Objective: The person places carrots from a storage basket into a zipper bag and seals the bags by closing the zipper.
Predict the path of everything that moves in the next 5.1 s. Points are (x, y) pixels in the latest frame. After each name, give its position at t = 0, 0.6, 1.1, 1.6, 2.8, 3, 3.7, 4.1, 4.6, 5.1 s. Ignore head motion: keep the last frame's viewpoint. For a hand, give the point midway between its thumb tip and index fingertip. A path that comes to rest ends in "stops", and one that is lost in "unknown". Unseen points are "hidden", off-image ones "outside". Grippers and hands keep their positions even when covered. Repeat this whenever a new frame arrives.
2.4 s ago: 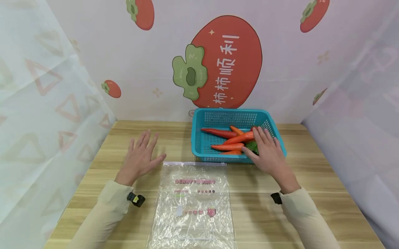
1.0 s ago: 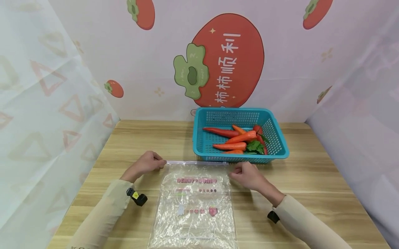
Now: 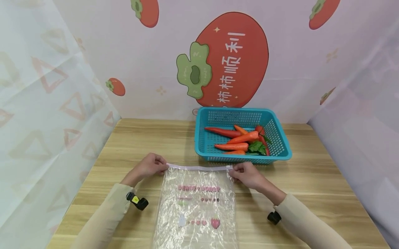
clear zipper bag with pink print: (196, 210) (195, 205) (197, 172) (194, 147) (201, 175) (202, 178) (200, 196) (200, 200) (199, 204) (195, 200)
left hand: (167, 168) (157, 158) (153, 137) (141, 129) (153, 160) (171, 163) (202, 184) (200, 189) (206, 189) (199, 188)
right hand: (231, 176) (234, 163) (237, 139) (239, 129) (243, 153) (243, 153) (240, 163) (239, 165) (219, 196) (219, 201)

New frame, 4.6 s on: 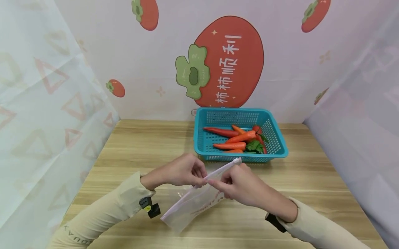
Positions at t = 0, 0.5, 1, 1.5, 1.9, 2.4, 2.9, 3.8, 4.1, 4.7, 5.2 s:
clear zipper bag with pink print: (198, 199) (195, 196) (193, 191) (184, 191) (183, 185) (177, 173) (181, 167) (180, 170) (180, 169) (185, 170) (185, 168)
left hand: (205, 185) (198, 185) (183, 181) (163, 177) (162, 174) (174, 157) (163, 149) (177, 152) (162, 150) (167, 156) (172, 153)
right hand: (217, 192) (217, 196) (219, 193) (221, 181) (216, 169) (201, 156) (218, 148) (206, 154) (220, 150) (218, 151) (215, 149)

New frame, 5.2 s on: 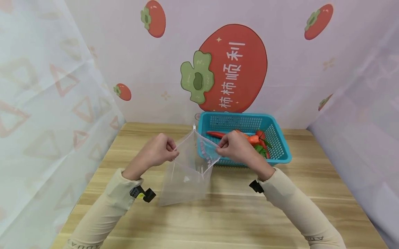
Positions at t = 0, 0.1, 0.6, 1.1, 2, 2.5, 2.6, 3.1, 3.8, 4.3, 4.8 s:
clear zipper bag with pink print: (188, 170) (188, 170) (193, 171) (184, 175) (179, 176) (179, 176) (179, 175) (178, 174) stops
orange carrot with green top: (239, 156) (239, 156) (239, 156) (239, 156) (239, 156) (239, 156) (239, 156) (236, 156) (236, 151) (238, 143) (236, 137)
left hand: (176, 155) (173, 155) (176, 155) (184, 156) (181, 155) (181, 156) (182, 156) (181, 155) (178, 153) stops
right hand: (218, 152) (219, 153) (224, 152) (234, 148) (244, 156) (242, 158) (242, 159) (241, 160) (246, 151) (250, 143) (248, 138)

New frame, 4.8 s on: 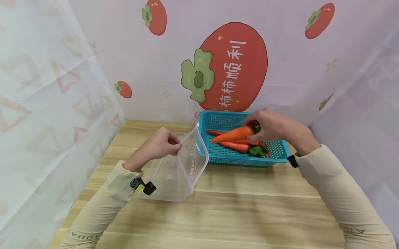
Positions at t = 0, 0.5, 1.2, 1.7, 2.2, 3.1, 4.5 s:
clear zipper bag with pink print: (176, 169) (176, 168) (177, 166) (179, 164) (186, 159) (179, 166) (175, 166)
orange carrot with green top: (236, 134) (224, 135) (210, 135) (198, 139) (186, 161) (170, 169) (167, 170)
left hand: (180, 149) (181, 148) (183, 143) (186, 139) (179, 131) (175, 134) (174, 135)
right hand: (247, 136) (238, 138) (220, 137) (206, 139) (193, 139) (235, 131) (257, 141)

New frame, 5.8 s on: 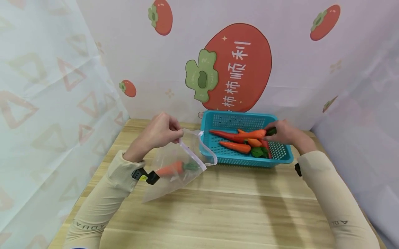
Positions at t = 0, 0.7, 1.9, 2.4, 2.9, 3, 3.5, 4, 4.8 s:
orange carrot with green top: (251, 135) (250, 131) (222, 140) (204, 145) (193, 151) (191, 152) (180, 174) (177, 177) (177, 178)
right hand: (265, 137) (264, 133) (237, 141) (219, 144) (206, 149) (203, 150) (209, 140) (236, 139) (249, 148)

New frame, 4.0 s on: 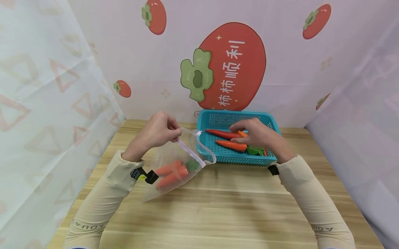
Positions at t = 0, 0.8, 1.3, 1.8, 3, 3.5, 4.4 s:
orange carrot with green top: (233, 145) (233, 145) (234, 146) (234, 146) (234, 138) (234, 141) (211, 148)
right hand: (232, 137) (245, 146) (244, 150) (242, 149) (246, 141) (247, 143) (223, 147)

